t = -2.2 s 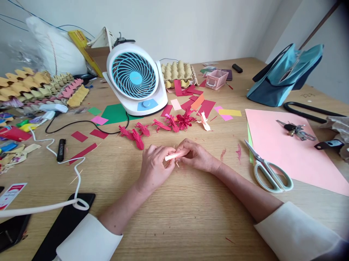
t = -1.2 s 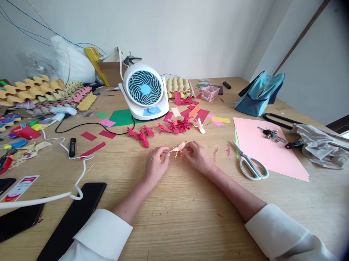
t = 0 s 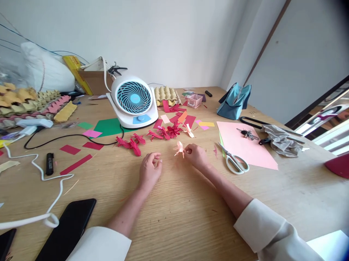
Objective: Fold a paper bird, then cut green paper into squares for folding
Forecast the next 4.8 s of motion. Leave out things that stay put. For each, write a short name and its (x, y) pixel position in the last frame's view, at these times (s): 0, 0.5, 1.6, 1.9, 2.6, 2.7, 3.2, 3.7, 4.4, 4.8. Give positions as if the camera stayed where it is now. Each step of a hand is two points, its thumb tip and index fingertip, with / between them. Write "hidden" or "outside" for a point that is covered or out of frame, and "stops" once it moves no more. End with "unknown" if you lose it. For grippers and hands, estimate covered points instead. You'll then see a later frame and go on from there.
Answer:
peach folded paper bird: (179, 149) (198, 128) (193, 127) (193, 127) (192, 128) (193, 128) (193, 127) (200, 124) (180, 166) (180, 168)
left hand: (159, 160)/(161, 155) (159, 160)/(161, 157) (160, 160)/(161, 157) (160, 160)/(161, 157) (161, 161)/(162, 157) (161, 161)/(162, 157) (161, 161)/(162, 157) (164, 158)/(164, 154) (174, 168)/(178, 164) (176, 170)/(179, 167)
right hand: (185, 151)/(186, 154) (201, 131)/(201, 132) (196, 128)/(196, 129) (196, 128)/(196, 126) (197, 129)/(198, 124) (197, 128)/(199, 123) (196, 129)/(195, 127) (204, 128)/(203, 126) (183, 169)/(181, 166) (184, 170)/(181, 168)

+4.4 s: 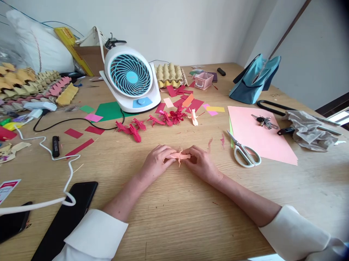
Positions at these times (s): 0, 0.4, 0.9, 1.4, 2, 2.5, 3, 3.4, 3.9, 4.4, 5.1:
left hand: (174, 157)/(178, 153) (176, 160)/(179, 156) (176, 159)/(180, 154) (177, 159)/(181, 155) (177, 159)/(180, 160) (180, 159)/(179, 158) (181, 160)/(181, 156) (181, 163)/(181, 159) (179, 167)/(179, 160) (176, 166)/(179, 163) (176, 165)/(180, 164)

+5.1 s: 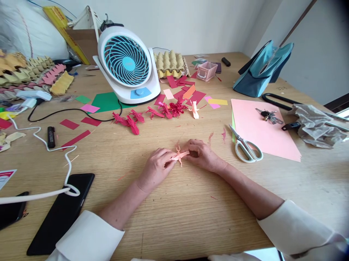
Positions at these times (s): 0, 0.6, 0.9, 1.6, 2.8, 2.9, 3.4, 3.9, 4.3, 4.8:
peach folded paper bird: (179, 156) (178, 157) (179, 155) (172, 149) (112, 133) (113, 134) (112, 133) (108, 134) (108, 134) (113, 133)
left hand: (174, 159)/(179, 157) (174, 159)/(178, 157) (173, 159)/(177, 156) (170, 157)/(168, 150) (109, 139)/(108, 138) (110, 139)/(109, 136) (108, 138)/(109, 133) (113, 147)/(116, 141) (120, 144)/(123, 139) (116, 137)/(108, 134)
right hand: (183, 156)/(182, 155) (182, 156)/(182, 155) (182, 159)/(180, 151) (190, 146)/(190, 135) (190, 146)/(189, 141) (190, 146)/(188, 141) (190, 147)/(188, 142) (190, 146)/(188, 144) (187, 149)/(189, 153) (187, 147)/(189, 152)

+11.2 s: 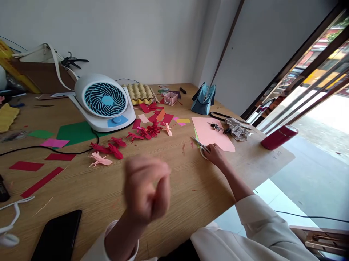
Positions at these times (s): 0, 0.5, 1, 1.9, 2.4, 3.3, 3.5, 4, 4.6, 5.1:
white-handled scissors: (203, 147) (227, 147) stops
light green paper sheet: (196, 136) (196, 136) (196, 136) (196, 136) (197, 136) (199, 138) (197, 137) (191, 143) (189, 167) (185, 145)
right hand: (205, 150)/(207, 150) (229, 149)/(230, 148) (207, 150)/(202, 147) (208, 146)/(204, 143) (207, 147)/(204, 143) (211, 143)/(206, 139) (212, 145)/(205, 139) (214, 145)/(206, 139) (208, 173)/(201, 162) (183, 185)/(176, 172)

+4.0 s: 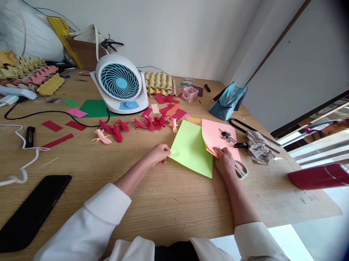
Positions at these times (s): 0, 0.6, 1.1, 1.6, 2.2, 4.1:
light green paper sheet: (191, 148) (177, 174) (181, 148) (181, 146) (175, 163) (173, 165)
left hand: (172, 154)/(170, 153) (150, 186)/(158, 174) (133, 196)/(139, 194) (155, 184)/(163, 176) (164, 181)/(167, 166) (171, 134)/(168, 133)
right hand: (220, 158)/(213, 148) (197, 189)/(194, 173) (164, 191)/(162, 174) (175, 183)/(177, 168) (179, 168)/(176, 160) (181, 190)/(179, 175)

